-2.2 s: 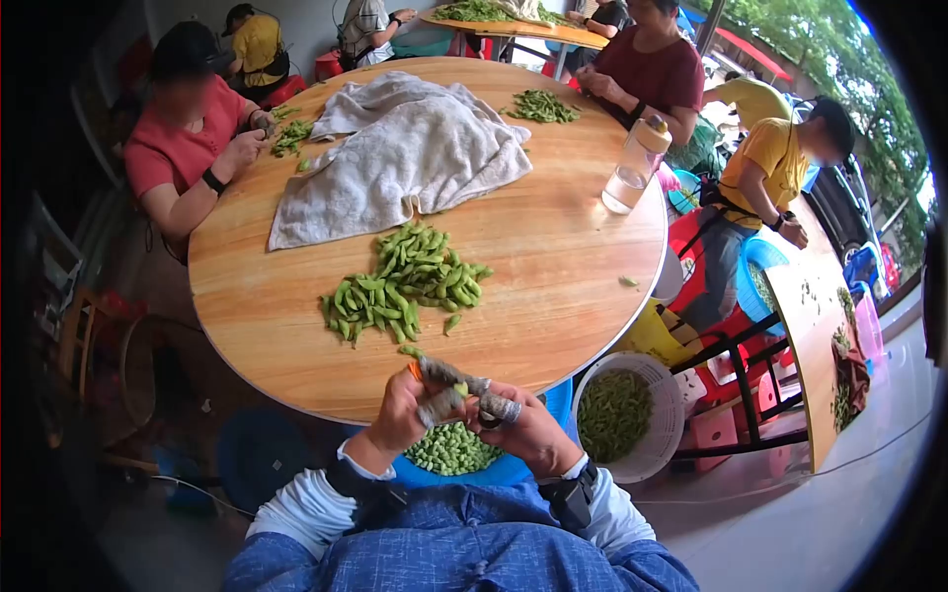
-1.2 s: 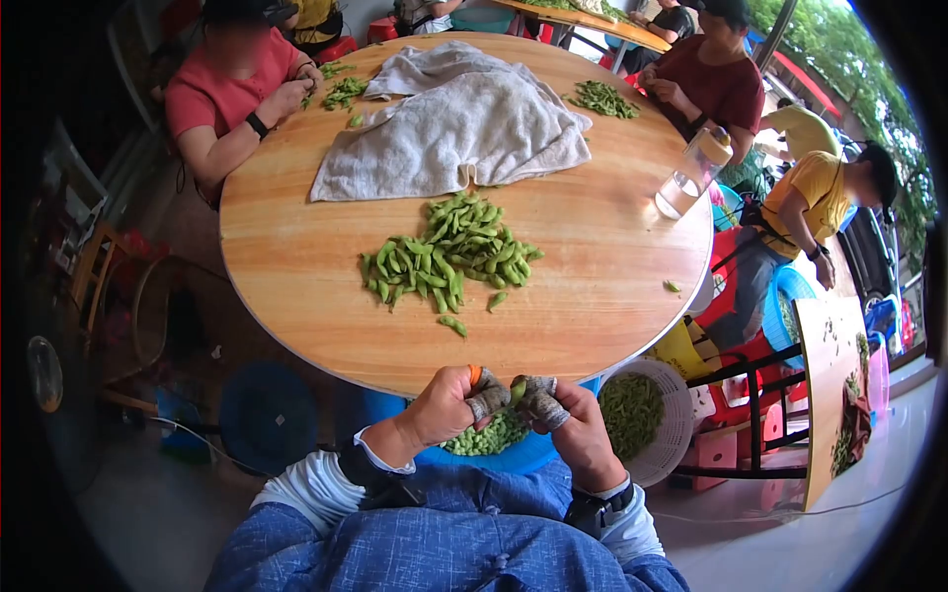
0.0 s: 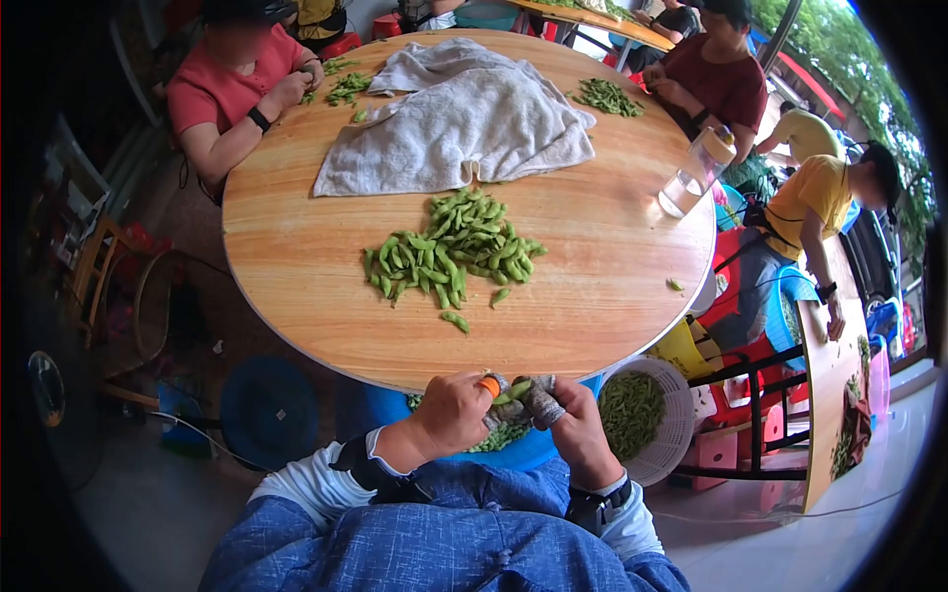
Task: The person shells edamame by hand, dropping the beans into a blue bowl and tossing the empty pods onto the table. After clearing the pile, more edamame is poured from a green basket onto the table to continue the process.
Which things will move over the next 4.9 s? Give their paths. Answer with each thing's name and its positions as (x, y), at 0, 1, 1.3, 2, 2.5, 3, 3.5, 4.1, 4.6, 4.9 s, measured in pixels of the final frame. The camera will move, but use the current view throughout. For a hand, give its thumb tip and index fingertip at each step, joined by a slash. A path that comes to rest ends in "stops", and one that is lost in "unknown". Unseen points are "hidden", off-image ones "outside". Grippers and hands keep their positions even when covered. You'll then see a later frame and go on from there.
left hand: (507, 408)/(499, 388) (506, 402)/(508, 391) (505, 394)/(509, 389) (509, 397)/(509, 382) (504, 393)/(497, 398) (500, 398)/(492, 405) (493, 391)/(499, 393) (497, 399)/(490, 401) (491, 393)/(496, 387) (497, 386)/(495, 392)
right hand: (531, 397)/(520, 389) (534, 392)/(522, 386) (528, 395)/(517, 384) (525, 392)/(518, 386) (521, 396)/(512, 378) (531, 400)/(513, 392) (509, 409)/(503, 395) (525, 398)/(506, 384) (506, 402)/(502, 390) (507, 397)/(503, 384)

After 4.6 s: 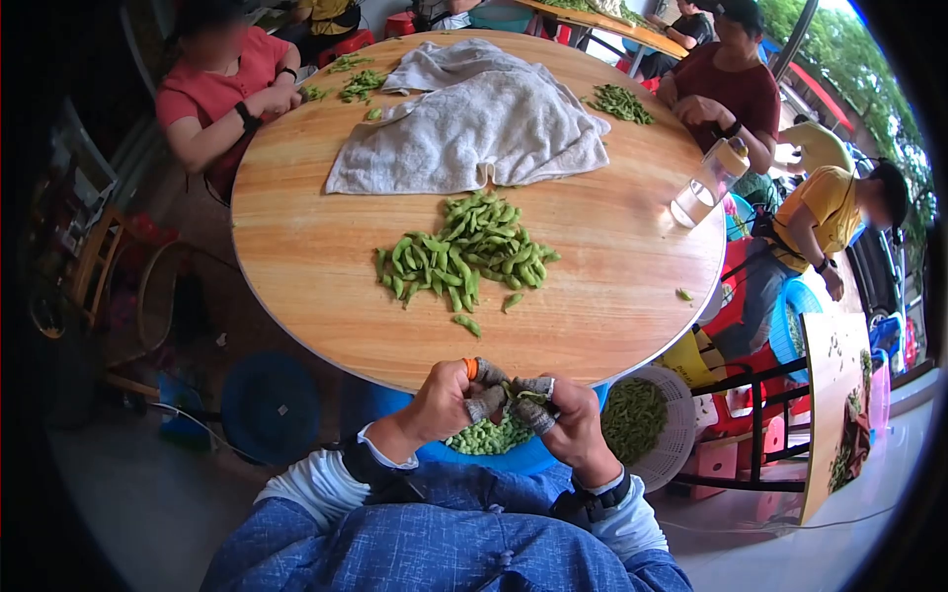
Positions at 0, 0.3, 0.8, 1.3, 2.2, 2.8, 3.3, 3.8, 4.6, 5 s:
green edamame pod: (524, 392) (527, 389) (539, 389) (538, 394) (532, 390) (536, 382) (541, 388) (539, 382) (544, 393) (551, 389)
left hand: (504, 397)/(509, 391) (510, 390)/(508, 396) (512, 398)/(511, 395) (520, 416)/(512, 414) (504, 400)/(509, 388) (510, 399)/(515, 397) (517, 409)/(518, 407) (518, 390)/(509, 404) (509, 380)/(513, 400) (536, 400)/(523, 407)
right hand: (519, 407)/(516, 395) (520, 402)/(517, 388) (538, 401)/(526, 380) (544, 403)/(525, 395) (527, 398)/(519, 381) (544, 385)/(527, 373) (540, 398)/(527, 384) (549, 393)/(527, 376) (545, 409)/(532, 386) (555, 402)/(536, 381)

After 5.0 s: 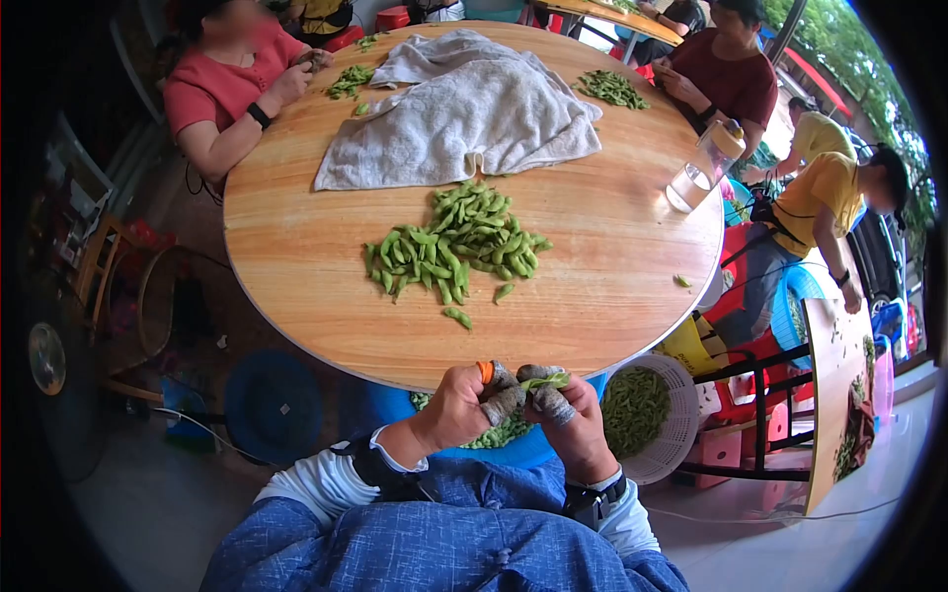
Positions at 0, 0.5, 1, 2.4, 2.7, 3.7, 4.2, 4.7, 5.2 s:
green edamame pod: (542, 382) (538, 380) (532, 382) (651, 380) hidden hidden hidden hidden hidden
left hand: (526, 394)/(514, 401) (506, 397)/(505, 379) (492, 408)/(507, 377) (502, 440)/(511, 428) (506, 359)/(500, 347) (527, 370)/(523, 355) (505, 359)/(506, 374) (519, 388)/(518, 396) (516, 400)/(524, 402)
right hand: (546, 395)/(527, 374) (536, 390)/(525, 373) (534, 395)/(522, 377) (647, 393)/(652, 375) (664, 411)/(665, 408) (521, 387)/(518, 365) (540, 390)/(530, 364) (544, 398)/(529, 383) (544, 396)/(530, 384)

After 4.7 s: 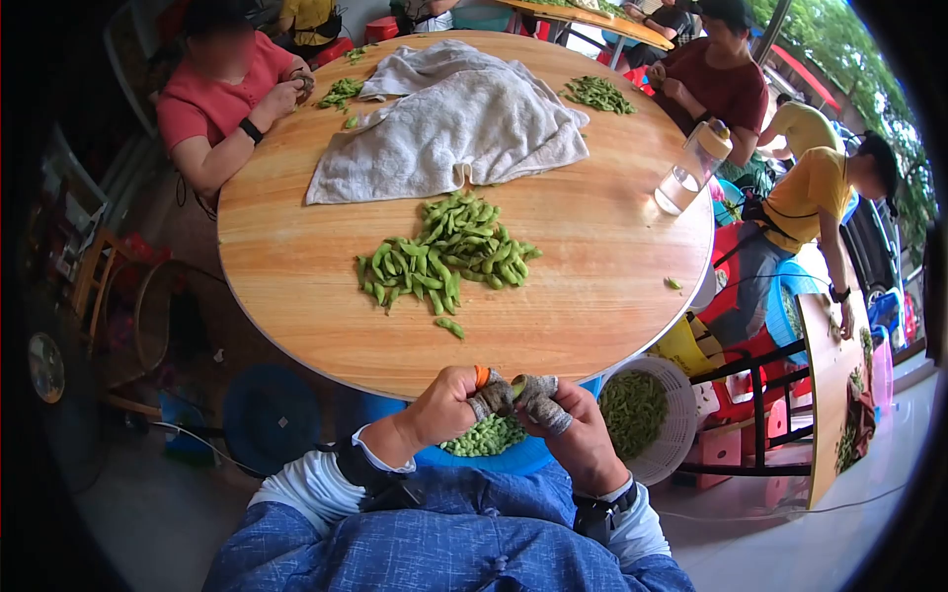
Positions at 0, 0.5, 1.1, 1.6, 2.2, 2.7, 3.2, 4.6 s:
left hand: (510, 394)/(510, 402) (508, 406)/(516, 408) (524, 401)/(516, 414) (510, 413)/(511, 397) (489, 397)/(504, 397) (477, 421)/(490, 413) (454, 411)/(472, 406) (455, 346)/(469, 357)
right hand: (535, 404)/(520, 389) (535, 402)/(522, 390) (537, 399)/(525, 390) (532, 403)/(522, 390) (520, 407)/(519, 397) (651, 392)/(657, 372) (474, 300)/(462, 289) (495, 395)/(493, 369)

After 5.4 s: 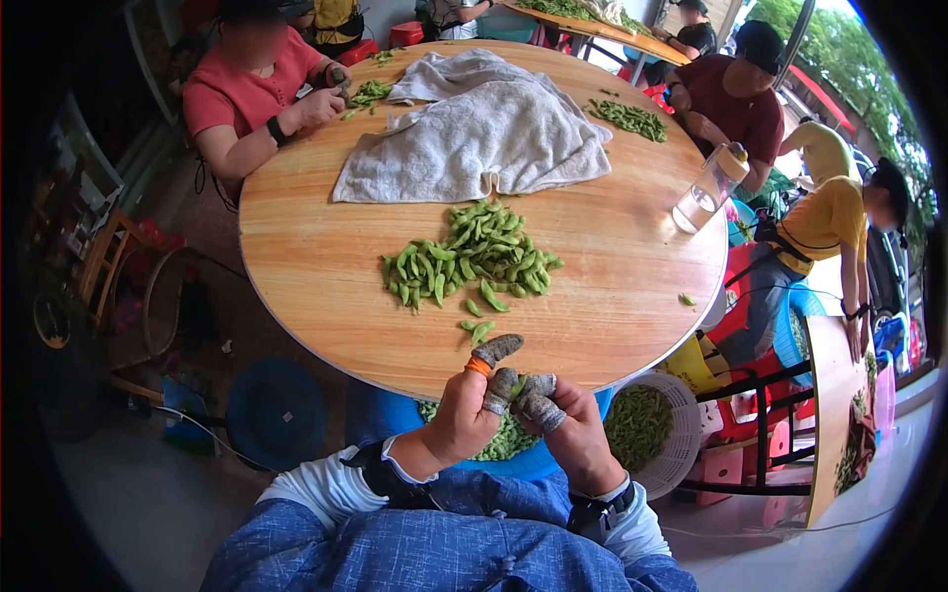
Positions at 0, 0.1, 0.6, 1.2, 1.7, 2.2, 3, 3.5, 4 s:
green edamame pod: (517, 388) (517, 388) (520, 386) (511, 395) (521, 381) (519, 375) (517, 382) (673, 366) hidden
green edamame pod: (483, 332) (483, 332) (483, 332) (483, 332) (483, 332) (483, 332) (483, 332) (484, 327) (541, 360)
left hand: (508, 376)/(512, 341) (509, 377)/(515, 343) (506, 401)/(505, 375) (486, 374)/(504, 403) (498, 405)/(502, 382) (503, 396)/(506, 381) (515, 390)/(523, 390) (494, 332)/(477, 321) (527, 359)/(530, 351)
right hand: (527, 403)/(516, 390) (528, 402)/(518, 390) (539, 387)/(525, 382) (530, 401)/(516, 387) (531, 392)/(520, 385) (524, 394)/(517, 385) (527, 395)/(522, 383) (675, 385)/(673, 377) (530, 391)/(521, 373)

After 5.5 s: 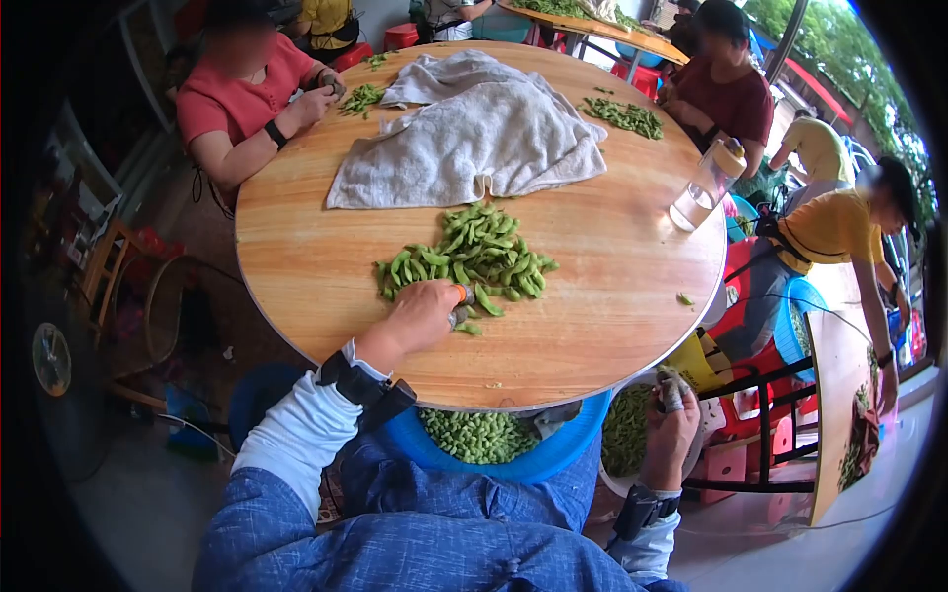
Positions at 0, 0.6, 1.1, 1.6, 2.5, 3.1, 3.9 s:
green edamame pod: (462, 311) (518, 389) (524, 394) (523, 396) (520, 416) hidden hidden
long green edamame pod: (486, 300) (486, 300) (486, 300) (486, 300) (486, 300) (489, 303) (532, 390)
left hand: (456, 311)/(458, 301) (512, 394)/(505, 392) (519, 400)/(510, 399) (512, 408)/(519, 398) (513, 415)/(519, 416) (469, 301)/(477, 292) (517, 405)/(521, 401)
right hand: (674, 380)/(672, 371) (536, 393)/(520, 390) (537, 397)/(522, 391) (535, 407)/(528, 396) (536, 432)/(537, 424) (657, 414)/(661, 404) (548, 385)/(539, 372)

